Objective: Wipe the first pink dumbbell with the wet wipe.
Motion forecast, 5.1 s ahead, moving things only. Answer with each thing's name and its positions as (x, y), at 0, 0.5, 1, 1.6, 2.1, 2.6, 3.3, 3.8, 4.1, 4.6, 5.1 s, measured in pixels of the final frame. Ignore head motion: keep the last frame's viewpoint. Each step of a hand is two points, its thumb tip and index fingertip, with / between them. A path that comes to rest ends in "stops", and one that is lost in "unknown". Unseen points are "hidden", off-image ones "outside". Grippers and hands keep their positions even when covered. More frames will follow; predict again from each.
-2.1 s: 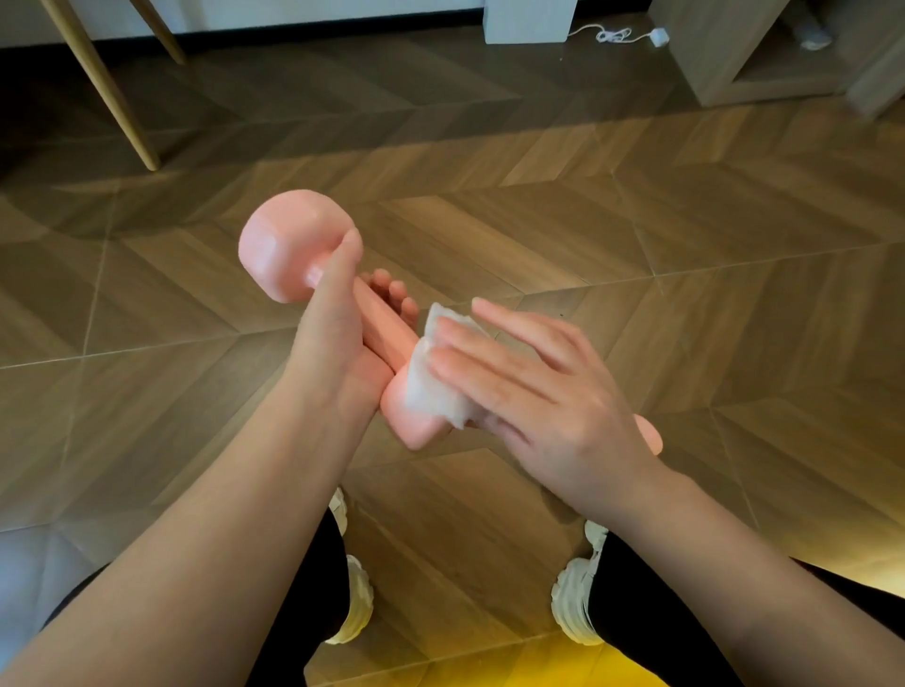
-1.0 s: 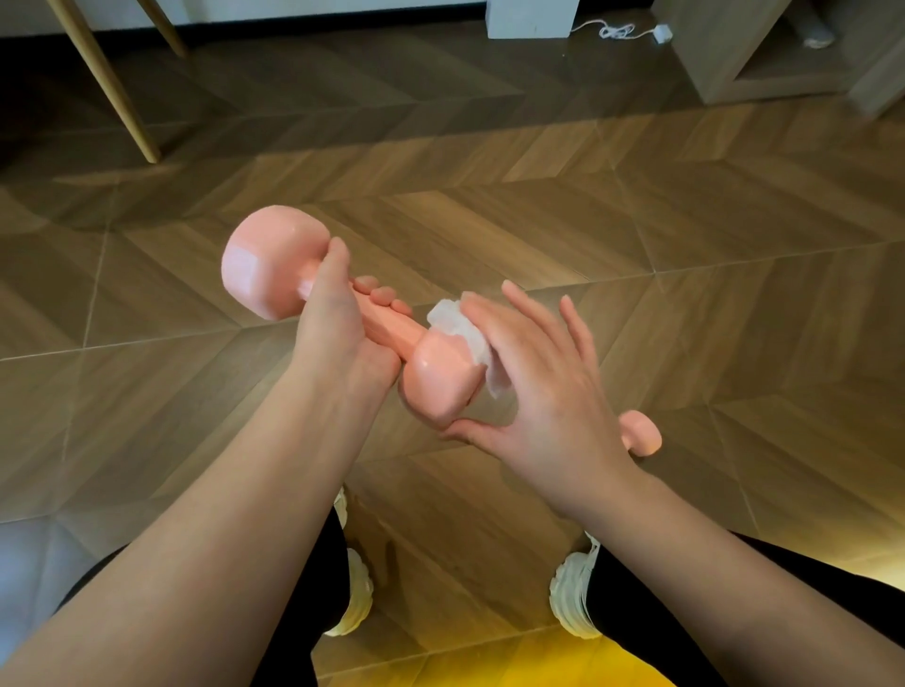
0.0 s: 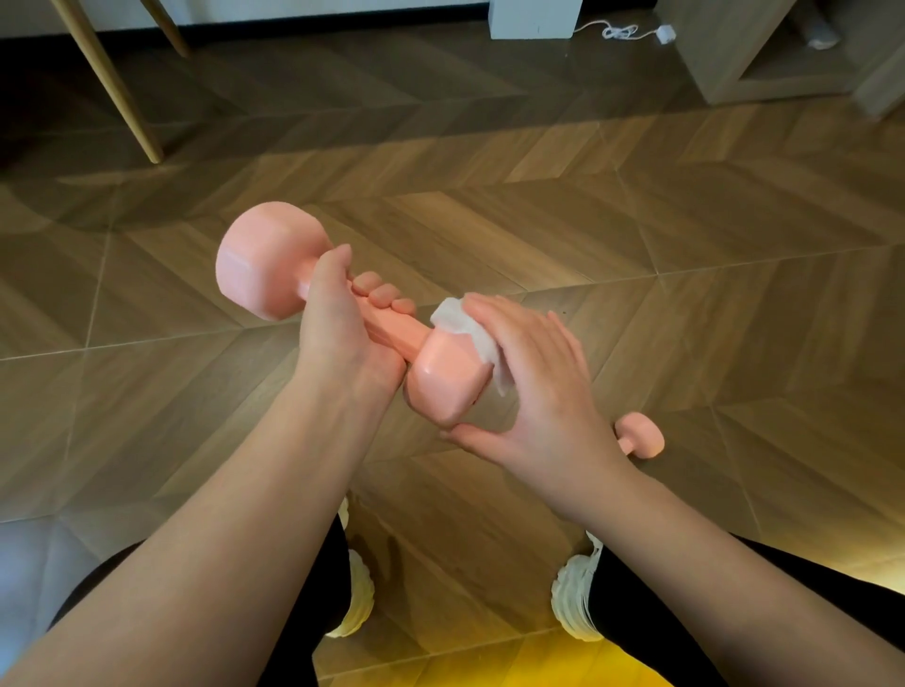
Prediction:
pink 1 kg dumbbell: (365, 314) (377, 316) (358, 311) (364, 307) (367, 303) (368, 299) (385, 309) (371, 304) (373, 302) stops
white wet wipe: (470, 331) (473, 332) (446, 356) (454, 340) (467, 333) (494, 309) (450, 354) (473, 326) (458, 344) (482, 320) (469, 335)
left hand: (359, 245)/(355, 271) (385, 257)/(371, 277) (361, 255)/(342, 277) (367, 253)/(346, 275) (370, 249)/(348, 269) (370, 243)/(348, 267) (387, 234)/(383, 268) (377, 234)/(370, 270) (378, 225)/(368, 265) (370, 228)/(361, 262) (372, 223)/(362, 258)
right hand: (433, 424)/(462, 302) (464, 392)/(484, 304) (426, 417)/(444, 318) (430, 412)/(458, 303) (429, 419)/(464, 296) (428, 426)/(474, 290) (473, 398)/(459, 310) (423, 431)/(456, 298) (429, 421)/(454, 306) (432, 422)/(469, 297) (438, 406)/(476, 298)

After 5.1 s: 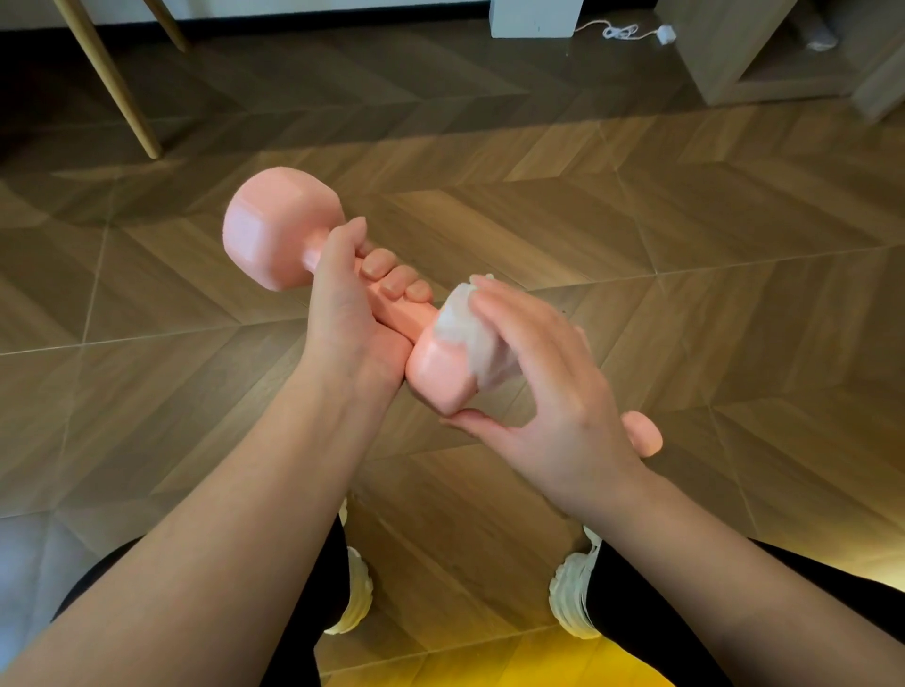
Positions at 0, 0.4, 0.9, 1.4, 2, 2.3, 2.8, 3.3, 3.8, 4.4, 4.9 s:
pink 1 kg dumbbell: (373, 292) (376, 278) (361, 298) (370, 298) (369, 285) (387, 302) (360, 299) (375, 297) (398, 317) (402, 304) (418, 299)
white wet wipe: (472, 331) (502, 310) (460, 329) (458, 332) (496, 308) (454, 351) (477, 318) (473, 363) (457, 398) (473, 406) (467, 403)
left hand: (375, 219)/(366, 254) (362, 191)/(374, 239) (365, 227)/(356, 262) (376, 230)/(361, 262) (368, 213)/(365, 253) (392, 227)/(385, 264) (366, 232)/(353, 267) (401, 236)/(378, 264) (448, 262)/(417, 292) (460, 259)/(413, 286) (463, 259)/(447, 265)
right hand: (440, 402)/(479, 295) (447, 399)/(493, 282) (424, 413)/(460, 292) (433, 412)/(468, 295) (436, 423)/(474, 297) (443, 401)/(460, 308) (430, 426)/(454, 296) (438, 427)/(445, 324) (422, 470)/(423, 388) (443, 448)/(451, 379) (463, 412)/(460, 364)

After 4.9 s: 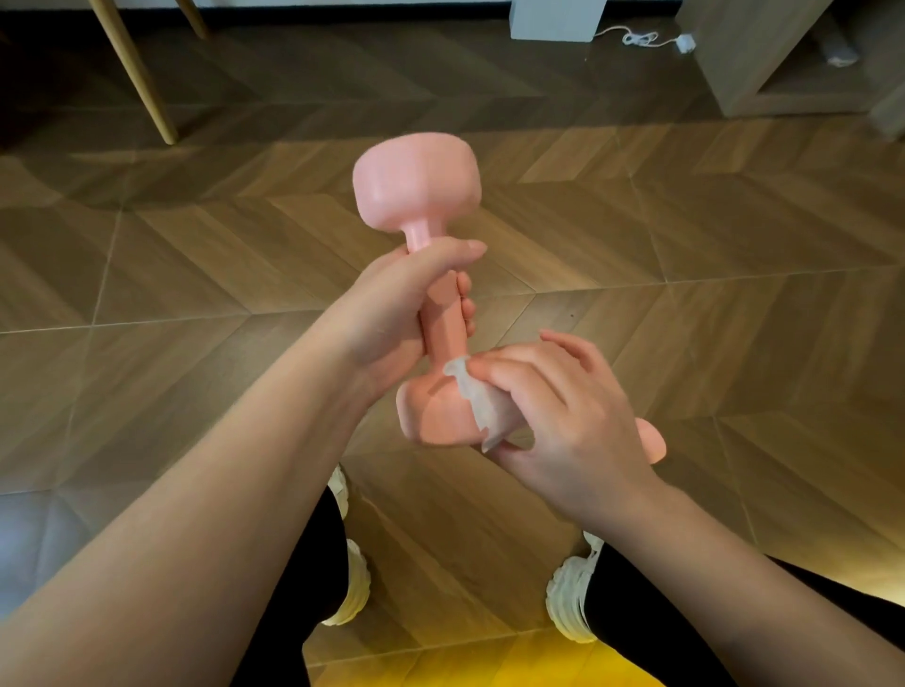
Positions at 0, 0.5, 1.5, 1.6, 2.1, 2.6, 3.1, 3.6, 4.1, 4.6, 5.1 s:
pink 1 kg dumbbell: (440, 295) (418, 309) (451, 299) (440, 300) (431, 308) (417, 306) (437, 314) (450, 328) (428, 322) (449, 326) (447, 303)
white wet wipe: (482, 401) (475, 405) (502, 394) (494, 394) (482, 415) (463, 425) (497, 404) (495, 411) (483, 405) (492, 406) (505, 394)
left hand: (488, 257)/(470, 262) (470, 257)/(439, 276) (494, 282)/(481, 279) (491, 275)/(469, 277) (482, 266)/(451, 278) (459, 264)/(434, 276) (491, 285)/(454, 294) (507, 304)/(474, 311) (481, 265)/(449, 284) (505, 280)/(470, 296) (494, 256)/(478, 270)
right hand: (478, 410)/(478, 362) (447, 449)/(457, 384) (478, 422)/(485, 378) (484, 411)/(482, 370) (475, 436)/(471, 381) (460, 413)/(451, 384) (466, 461)/(457, 377) (463, 463)/(467, 394) (462, 456)/(466, 385) (446, 466)/(465, 393) (473, 429)/(492, 373)

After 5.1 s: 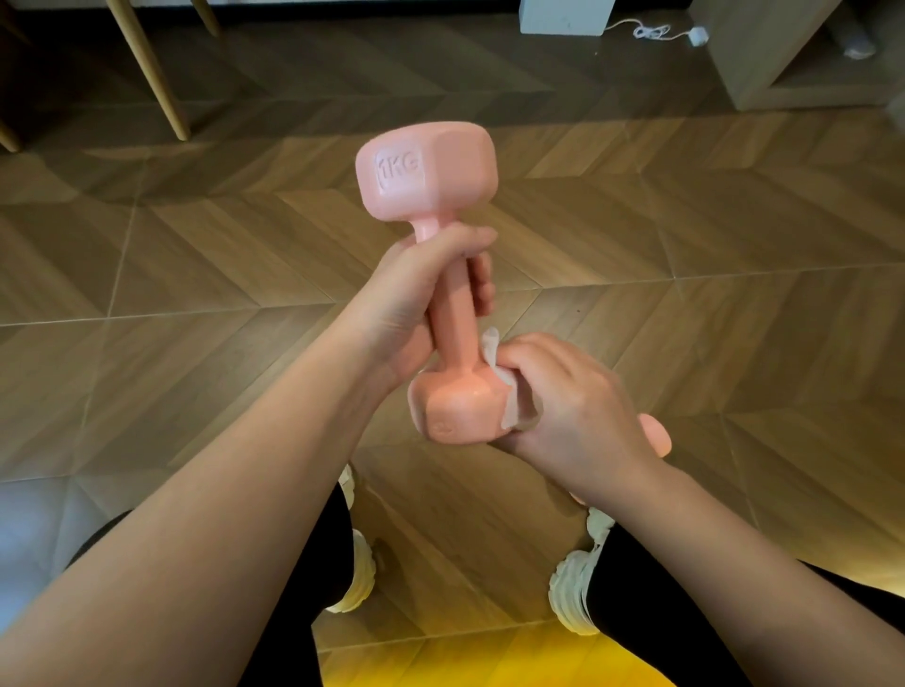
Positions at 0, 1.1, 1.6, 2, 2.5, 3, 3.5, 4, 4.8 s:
pink 1 kg dumbbell: (450, 292) (455, 296) (452, 294) (452, 289) (452, 292) (445, 290) (453, 293) (448, 302) (459, 338)
white wet wipe: (506, 382) (506, 386) (503, 382) (504, 379) (488, 391) (494, 388) (502, 386) (500, 374) (546, 345)
left hand: (496, 246)/(480, 259) (496, 242)/(478, 266) (503, 254)/(480, 272) (507, 249)/(479, 262) (506, 259)/(484, 263) (495, 239)/(466, 260) (504, 246)/(474, 267) (493, 248)/(464, 271) (497, 293)/(489, 302)
right hand: (475, 416)/(493, 361) (473, 393)/(499, 362) (472, 405)/(495, 359) (477, 394)/(496, 358) (470, 403)/(484, 365) (463, 410)/(491, 371) (451, 421)/(495, 373) (436, 448)/(482, 381) (554, 328)/(539, 328)

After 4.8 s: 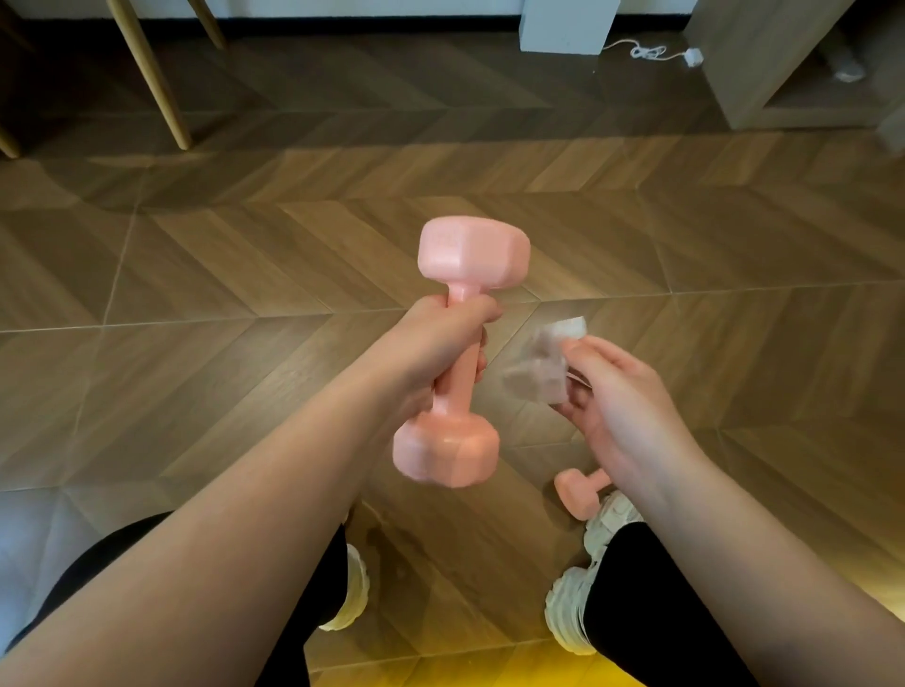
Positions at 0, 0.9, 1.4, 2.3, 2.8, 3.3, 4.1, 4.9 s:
pink 1 kg dumbbell: (458, 354) (524, 373) (615, 310) (578, 276) (599, 305) (620, 314) (624, 298) (637, 294)
white wet wipe: (546, 363) (493, 375) (583, 286) (599, 308) (622, 292) (633, 310) (657, 290) (666, 285)
left hand: (497, 310)/(489, 319) (535, 328)/(539, 339) (554, 318)/(562, 351) (525, 303)/(524, 309) (550, 329)/(532, 320) (576, 377)/(555, 280) (577, 327)/(543, 304) (567, 306)/(561, 305)
right hand: (554, 346)/(539, 345) (521, 349)/(513, 351) (620, 289)/(606, 291) (586, 305)/(574, 281) (655, 268)/(614, 259) (659, 285)/(617, 284) (693, 247)/(653, 234) (706, 249)/(651, 249)

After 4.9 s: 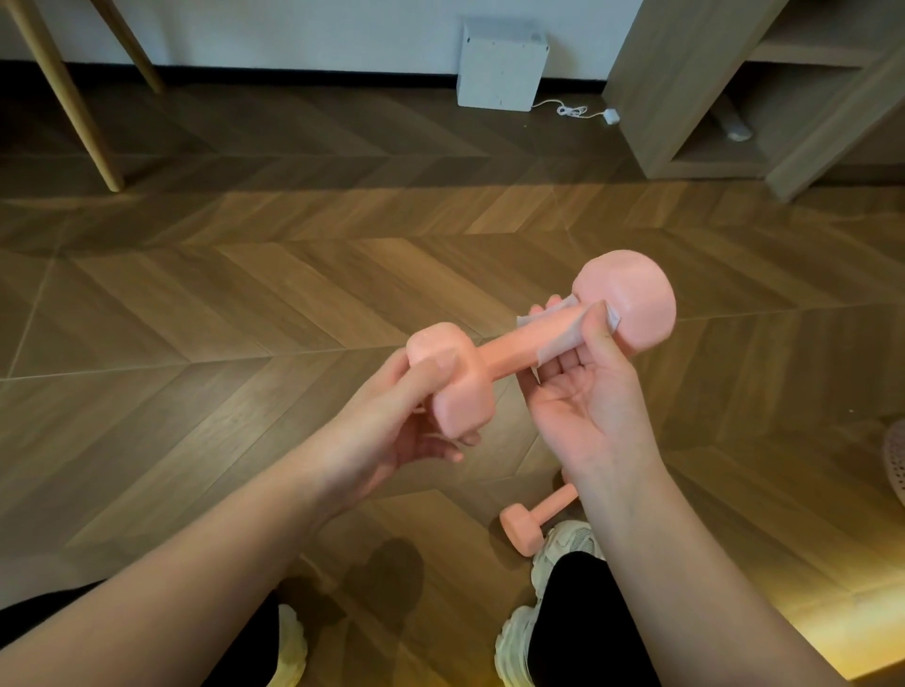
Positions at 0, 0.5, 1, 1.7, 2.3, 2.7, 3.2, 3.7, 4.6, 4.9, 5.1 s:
pink 1 kg dumbbell: (534, 341) (549, 337) (535, 333) (545, 313) (545, 287) (545, 291) (534, 305) (536, 301) (520, 279) (535, 286) (548, 290)
white wet wipe: (563, 331) (575, 329) (555, 331) (552, 319) (513, 323) (516, 320) (514, 329) (521, 318) (491, 317) (501, 317) (511, 318)
left hand: (460, 359)/(470, 352) (459, 346)/(488, 357) (475, 436)/(465, 323) (473, 411)/(474, 357) (453, 352)/(504, 340) (455, 351)/(469, 352) (427, 317)/(505, 391) (481, 365)/(454, 337) (400, 292)/(502, 359) (480, 373)/(451, 333) (487, 359)/(467, 321)
right hand: (588, 300)/(552, 298) (603, 299)/(561, 296) (581, 303)/(540, 294) (561, 301)/(533, 281) (489, 319)/(470, 309) (504, 324)/(495, 296) (500, 321)/(495, 303) (515, 310)/(508, 291) (463, 337)/(462, 305) (477, 332)/(468, 300) (486, 334)/(484, 301)

